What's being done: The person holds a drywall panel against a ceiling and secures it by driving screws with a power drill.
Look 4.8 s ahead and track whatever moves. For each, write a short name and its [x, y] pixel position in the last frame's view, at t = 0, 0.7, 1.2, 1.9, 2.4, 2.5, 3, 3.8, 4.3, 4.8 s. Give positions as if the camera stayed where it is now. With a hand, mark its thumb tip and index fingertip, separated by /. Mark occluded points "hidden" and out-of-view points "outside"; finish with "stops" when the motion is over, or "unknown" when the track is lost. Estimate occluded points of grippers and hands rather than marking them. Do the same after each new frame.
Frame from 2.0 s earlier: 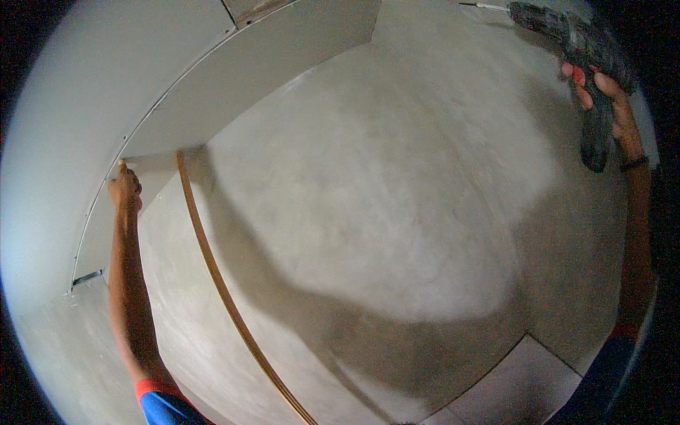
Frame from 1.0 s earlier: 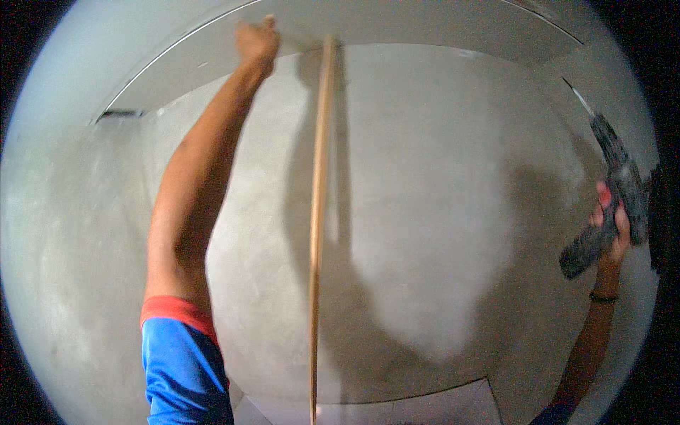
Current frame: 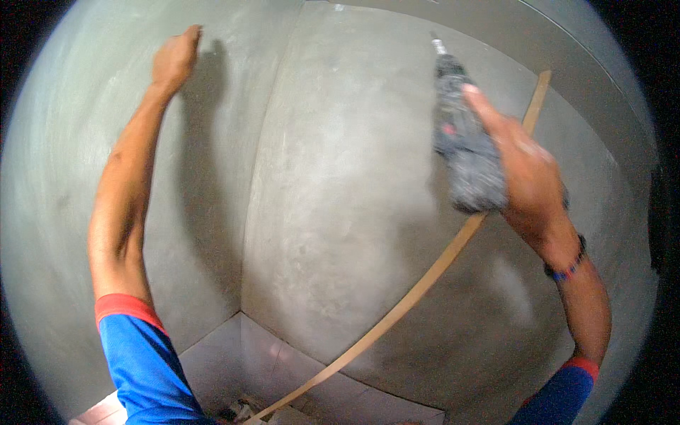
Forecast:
black cordless drill: [470, 154] [429, 110] [434, 107] [446, 109] [444, 112] [446, 110] [442, 102] [449, 99] [450, 99] [455, 99]
black drywall screw: [433, 35] [452, 37] [476, 41] [490, 47] [477, 46] [476, 45] [468, 40] hidden hidden hidden
left hand: [197, 36]/[200, 26] [61, 255]/[42, 214] unknown
right hand: [491, 149]/[480, 94] [454, 114]/[439, 79] [464, 113]/[454, 72] [472, 119]/[467, 77] [468, 119]/[463, 75] [467, 120]/[464, 78] [462, 111]/[457, 75] [468, 107]/[464, 71] [470, 104]/[463, 70] [477, 116]/[474, 75]

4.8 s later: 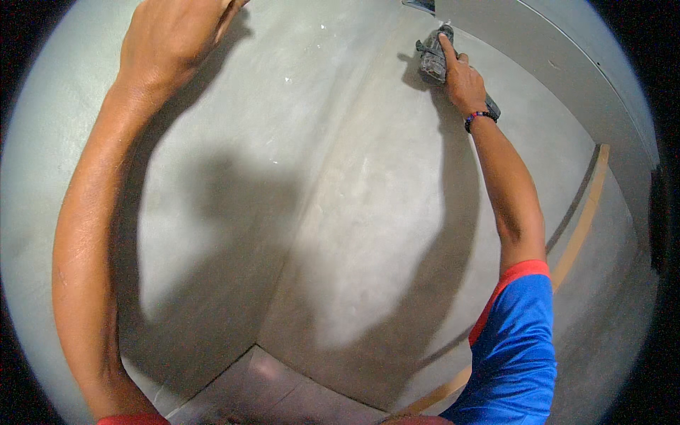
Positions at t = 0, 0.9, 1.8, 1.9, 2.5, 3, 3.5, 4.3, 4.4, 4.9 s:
black cordless drill: [435, 61] [555, 298] [511, 365] [519, 363] [519, 380] [534, 385] [589, 258] [574, 144] stops
handful of black screws: hidden [337, 308] [449, 316] [460, 309] hidden hidden hidden hidden hidden hidden
black drywall screw: hidden hidden hidden hidden [524, 303] [548, 298] [612, 158] [593, 99] stops
left hand: outside [334, 279]/[338, 295] [448, 292]/[456, 299] [459, 285]/[467, 291] [499, 291]/[499, 308] [532, 300]/[531, 308] [459, 184]/[458, 187] [203, 74]/[229, 45] [199, 80]/[226, 50] [197, 88]/[223, 57]
right hand: [454, 74]/[443, 42] [533, 331]/[551, 261] [493, 394]/[510, 341] [504, 391]/[519, 341] [519, 392]/[516, 356] [534, 402]/[539, 365] [594, 263]/[603, 239] [586, 154]/[582, 122] stops

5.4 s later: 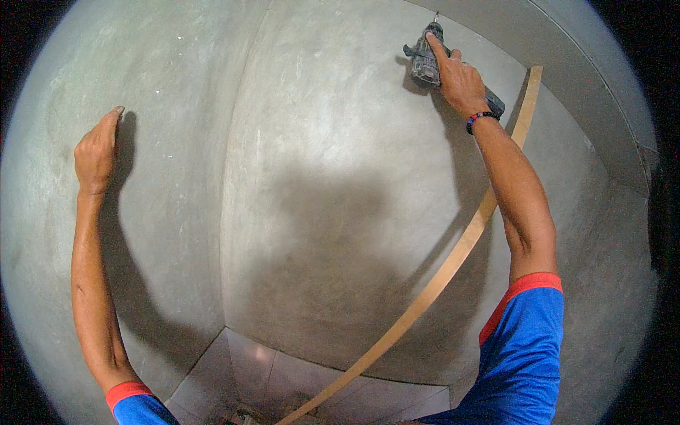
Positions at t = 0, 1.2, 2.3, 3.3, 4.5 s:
black cordless drill: [426, 63] [428, 60] [510, 315] [501, 371] [439, 366]
black drywall screw: hidden hidden hidden [438, 304] [431, 261]
left hand: [112, 126]/[118, 108] [116, 123]/[118, 107] [367, 297]/[380, 298] [427, 280]/[436, 303] [446, 276]/[456, 282]
right hand: [449, 70]/[433, 38] [449, 70]/[437, 35] [496, 328]/[505, 280] [478, 407]/[497, 345] [453, 345]/[432, 350]

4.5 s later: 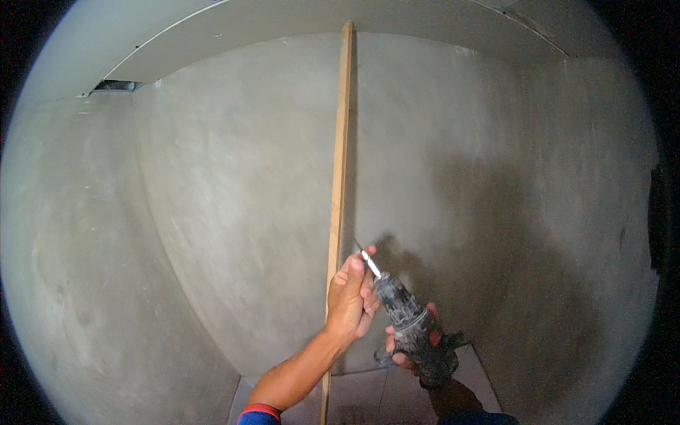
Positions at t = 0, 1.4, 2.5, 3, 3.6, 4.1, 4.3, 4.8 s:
black cordless drill: [416, 331] [488, 313] [175, 164] [176, 159] [177, 152] stops
black drywall screw: [358, 244] [469, 241] [136, 114] hidden hidden hidden hidden hidden
left hand: [353, 257]/[373, 255] [233, 41]/[223, 39] [79, 244]/[80, 230] [106, 258]/[105, 247] stops
right hand: [427, 306]/[397, 321] [473, 331]/[459, 317] [177, 163]/[161, 162] [171, 154]/[164, 154] [173, 151]/[166, 151] stops

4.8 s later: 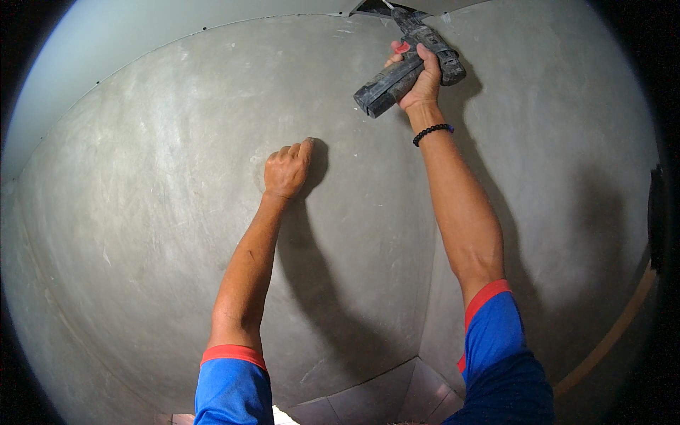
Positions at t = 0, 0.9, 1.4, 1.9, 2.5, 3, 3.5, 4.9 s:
black cordless drill: [423, 50] [442, 39] [452, 38] [448, 33] [434, 48] [466, 30] [499, 17] [649, 252]
handful of black screws: hidden hidden hidden hidden hidden [374, 131] [416, 124] [523, 113]
left hand: [305, 154]/[307, 144] [313, 159]/[315, 146] [315, 165]/[319, 148] [310, 161]/[313, 150] [296, 124]/[298, 117] [371, 115]/[382, 110] [424, 108]/[431, 106] [512, 97]/[525, 104]
right hand: [421, 47]/[407, 47] [445, 38]/[430, 40] [449, 37]/[434, 37] [445, 31]/[427, 30] [436, 42]/[417, 47] [466, 37]/[437, 51] [470, 6]/[489, 53] [650, 224]/[611, 264]

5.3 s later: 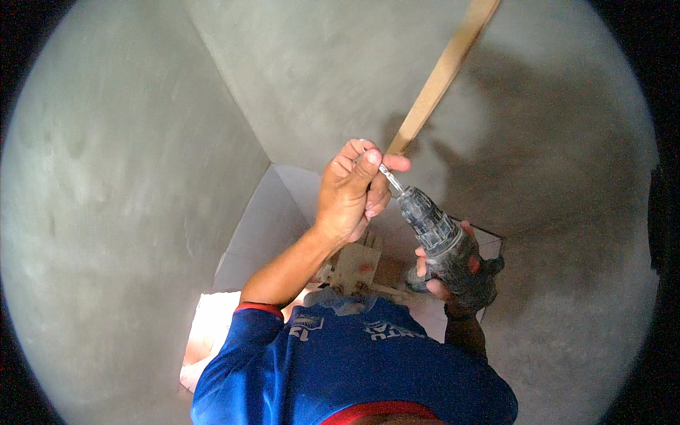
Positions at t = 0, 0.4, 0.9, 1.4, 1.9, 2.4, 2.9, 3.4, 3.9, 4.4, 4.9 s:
black cordless drill: [449, 253] [486, 237] [437, 92] outside hidden hidden hidden hidden hidden hidden hidden
handful of black screws: [389, 173] [441, 166] hidden hidden hidden hidden hidden hidden hidden hidden hidden
black drywall screw: [375, 159] [451, 123] outside hidden hidden hidden hidden hidden hidden hidden hidden
left hand: [371, 146]/[379, 155] [445, 124]/[457, 120] unknown
right hand: [446, 263]/[436, 224] [467, 269]/[468, 221] [429, 134]/[400, 79] outside unknown

